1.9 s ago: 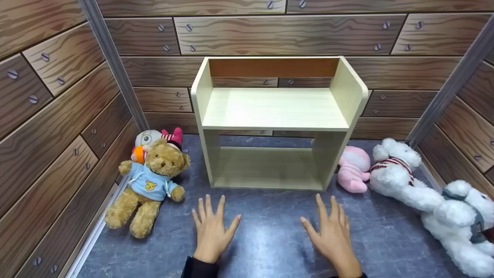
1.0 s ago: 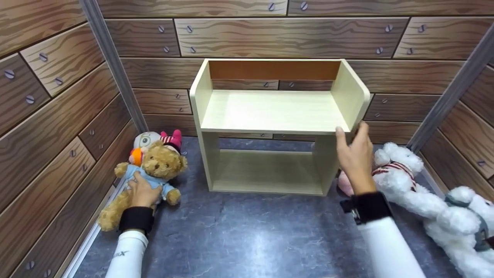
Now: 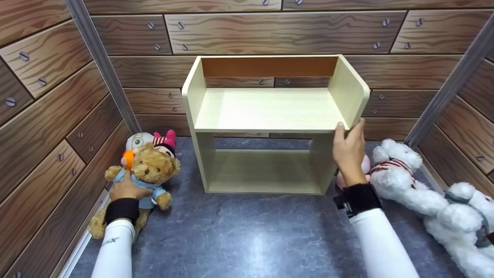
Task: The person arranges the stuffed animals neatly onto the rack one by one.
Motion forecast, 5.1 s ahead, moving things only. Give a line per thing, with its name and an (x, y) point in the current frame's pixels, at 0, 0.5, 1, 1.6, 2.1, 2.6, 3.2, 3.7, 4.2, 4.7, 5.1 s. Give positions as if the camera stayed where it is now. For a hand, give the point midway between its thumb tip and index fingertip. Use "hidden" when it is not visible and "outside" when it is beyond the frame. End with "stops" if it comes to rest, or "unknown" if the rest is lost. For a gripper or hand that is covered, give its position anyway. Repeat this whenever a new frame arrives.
brown teddy bear in blue shirt: (137, 188) (135, 194) (169, 193) (225, 182) (233, 161) (234, 151) stops
left hand: (152, 183) (150, 186) (178, 183) (232, 171) (239, 150) (239, 142) (247, 145) (237, 143) (236, 142) (234, 143) (235, 156)
right hand: (355, 123) (355, 123) (356, 124) (356, 124) (354, 125) (354, 125) (354, 125) (353, 126) (352, 125) (353, 125) (351, 140)

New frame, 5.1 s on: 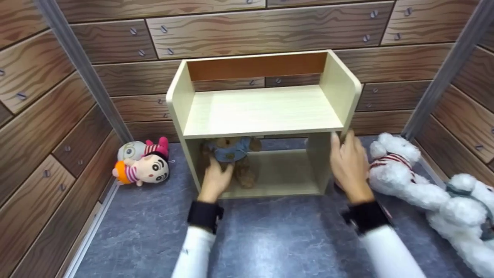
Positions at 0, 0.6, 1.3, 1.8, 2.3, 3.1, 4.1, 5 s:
white teddy bear in striped sweater: (391, 170) (397, 172) (398, 178) (391, 183) (387, 183) (391, 188) (334, 198) (286, 163)
left hand: (229, 160) (232, 183) (230, 186) (227, 187) (221, 185) (217, 185) (216, 186) (222, 186)
right hand: (346, 137) (391, 175) (400, 186) (397, 189) (393, 189) (395, 192) (332, 199) (289, 169)

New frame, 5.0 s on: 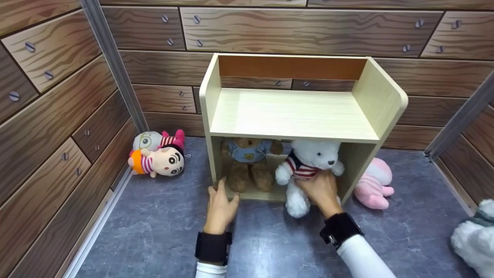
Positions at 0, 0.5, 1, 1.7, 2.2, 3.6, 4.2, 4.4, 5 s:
white teddy bear in striped sweater: (309, 171) (309, 157) (308, 154) (294, 154) (292, 155) (287, 156) stops
left hand: (239, 187) (253, 188) (257, 192) (257, 190) (254, 191) (250, 192) (252, 192) (250, 191) (247, 192)
right hand: (310, 177) (311, 158) (311, 148) (291, 162) (292, 164) (289, 162) (289, 163) (291, 160) (294, 161)

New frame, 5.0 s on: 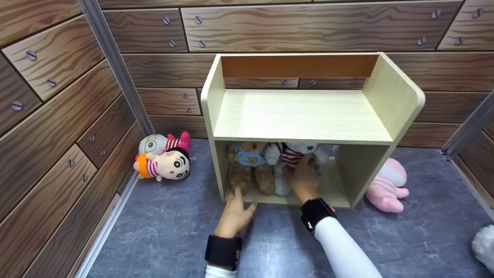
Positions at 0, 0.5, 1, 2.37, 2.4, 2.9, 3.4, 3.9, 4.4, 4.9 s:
white teddy bear in green shirt: (486, 246) (486, 246) (486, 246) (486, 246) (486, 246) (486, 246) (486, 246) outside outside outside
left hand: (254, 197) (262, 212) (270, 223) (272, 233) (271, 234) (271, 235) (271, 238) stops
right hand: (302, 163) (308, 163) (313, 165) (326, 178) (327, 179) (337, 183) (424, 203) outside outside outside

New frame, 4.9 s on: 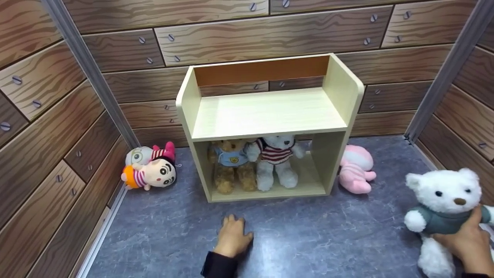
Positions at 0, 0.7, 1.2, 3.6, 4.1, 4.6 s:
white teddy bear in green shirt: (448, 222) (445, 221) (423, 220) (307, 173) (304, 167) (304, 163)
right hand: (459, 223) (448, 220) (426, 217) (317, 172) (318, 167) (318, 164)

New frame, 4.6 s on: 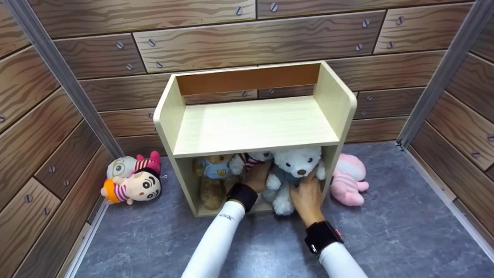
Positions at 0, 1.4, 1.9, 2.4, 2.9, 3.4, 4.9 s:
white teddy bear in green shirt: (294, 178) (292, 166) stops
left hand: (279, 173) (278, 168) (279, 176) (234, 187) (238, 183) (237, 180) (254, 191)
right hand: (310, 176) (304, 164) (303, 162) (303, 161) (304, 161) (303, 161) (274, 196)

